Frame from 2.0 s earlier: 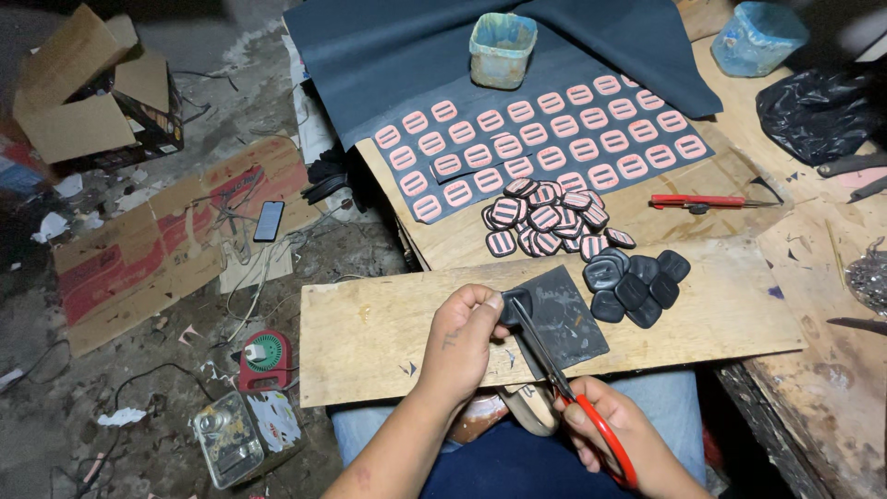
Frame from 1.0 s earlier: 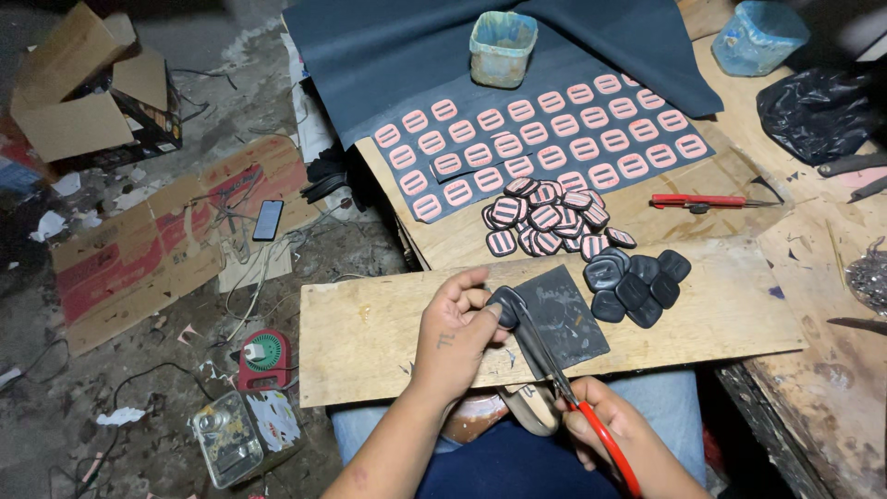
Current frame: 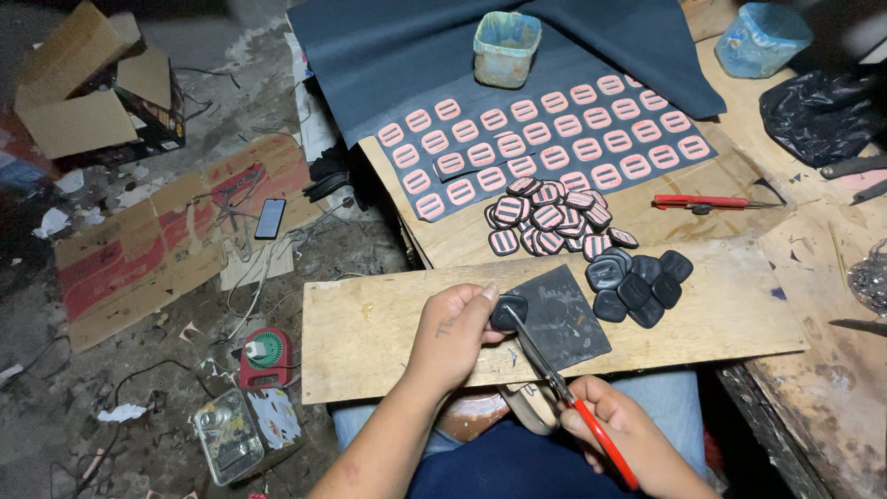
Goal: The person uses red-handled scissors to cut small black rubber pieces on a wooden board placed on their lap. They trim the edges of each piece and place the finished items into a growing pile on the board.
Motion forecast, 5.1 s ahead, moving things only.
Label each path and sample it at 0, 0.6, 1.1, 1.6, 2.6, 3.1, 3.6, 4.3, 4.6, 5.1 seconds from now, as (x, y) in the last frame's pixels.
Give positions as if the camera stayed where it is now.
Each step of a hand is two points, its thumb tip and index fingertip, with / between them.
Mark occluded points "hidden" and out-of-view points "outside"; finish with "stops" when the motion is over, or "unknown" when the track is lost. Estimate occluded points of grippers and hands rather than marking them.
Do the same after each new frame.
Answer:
red-handled scissors: (564, 392) (566, 390) (598, 381) (617, 364) (568, 380) (567, 384) (564, 388) (569, 384) stops
small black rubber piece: (509, 312) (510, 312) (559, 290) hidden hidden hidden hidden hidden hidden hidden
left hand: (493, 289)/(506, 312) (497, 292)/(507, 316) (551, 283)/(553, 275) (549, 229)/(544, 210) (498, 291)/(504, 297) (495, 290)/(504, 301) (495, 293)/(506, 308) (502, 298)/(500, 285) (496, 292)/(505, 295) (494, 284)/(506, 297)
right hand: (564, 417)/(564, 414) (563, 414)/(572, 419) (588, 407)/(587, 395) (605, 392)/(603, 383) (569, 400)/(560, 401) (570, 406)/(562, 409) (561, 407)/(570, 412) (566, 405)/(561, 404) stops

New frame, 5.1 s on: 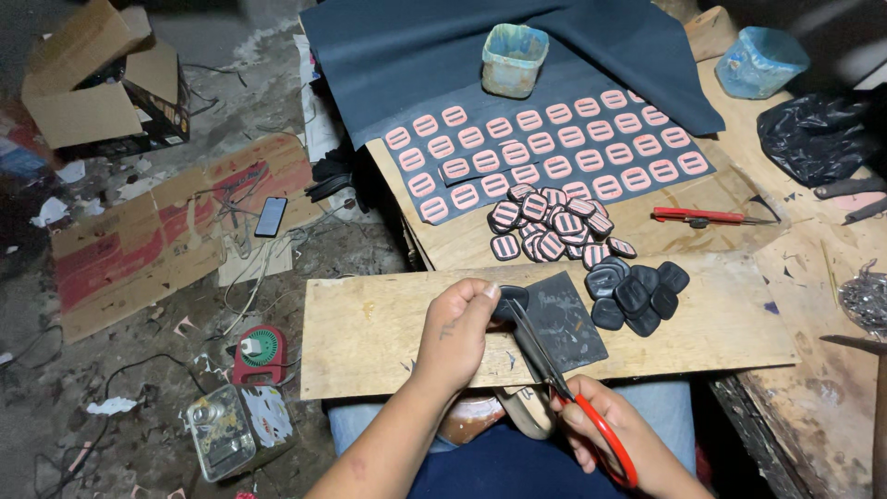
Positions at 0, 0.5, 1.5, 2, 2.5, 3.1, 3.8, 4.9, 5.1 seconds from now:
red-handled scissors: (564, 390) (564, 385) (548, 337) (534, 327) (543, 327) (539, 332) (547, 344) stops
small black rubber piece: (510, 304) (509, 303) (453, 257) (468, 262) (473, 259) (477, 264) (473, 265) (477, 281) (478, 284)
left hand: (493, 289)/(505, 302) (493, 288)/(501, 306) (451, 263)/(442, 252) (456, 253)/(452, 249) (458, 256)/(457, 248) (464, 265)/(462, 257) (471, 274)/(469, 256) (462, 263)/(476, 279) (462, 266)/(476, 282)
right hand: (564, 406)/(557, 411) (563, 404)/(559, 406) (541, 356)/(556, 363) (535, 342)/(546, 358) (546, 342)/(552, 357) (540, 347)/(551, 361) (547, 359)/(548, 371) (548, 363)/(562, 374) (549, 366)/(564, 376)

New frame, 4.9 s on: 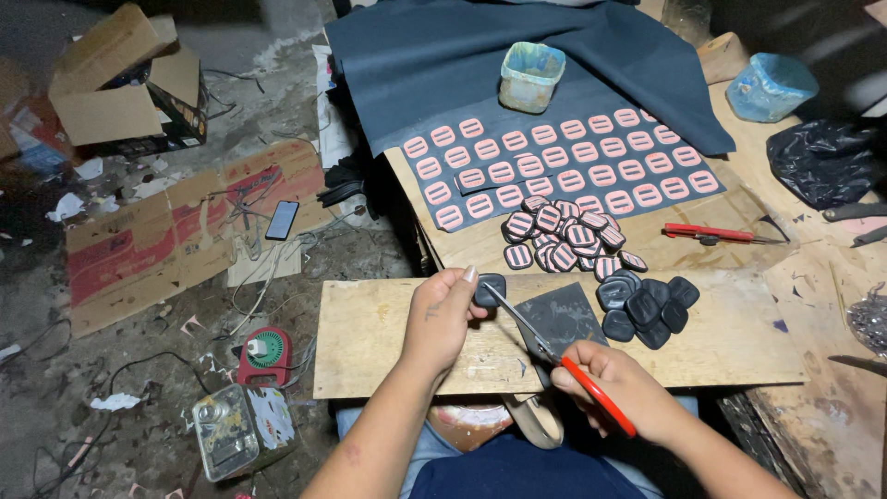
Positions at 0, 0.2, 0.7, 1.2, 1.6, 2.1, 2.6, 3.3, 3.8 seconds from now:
red-handled scissors: (556, 356) (554, 359) (527, 278) (504, 257) (507, 254) (492, 264) (490, 261) (502, 320) (514, 281)
small black rubber piece: hidden hidden hidden hidden hidden hidden hidden (566, 185) (456, 219)
left hand: (473, 271)/(486, 287) (473, 274)/(486, 290) (466, 275)/(470, 292) (471, 275)/(470, 293) (464, 277)/(466, 291) (649, 314)/(650, 305) (593, 246)/(589, 233) (558, 201)/(565, 171) (452, 217)/(457, 215)
right hand: (555, 374)/(569, 385) (556, 377)/(570, 388) (523, 309)/(558, 293) (493, 273)/(530, 264) (492, 274)/(531, 268) (486, 289)/(519, 281) (494, 294)/(513, 260) (502, 289)/(514, 279) (513, 296)/(525, 301)

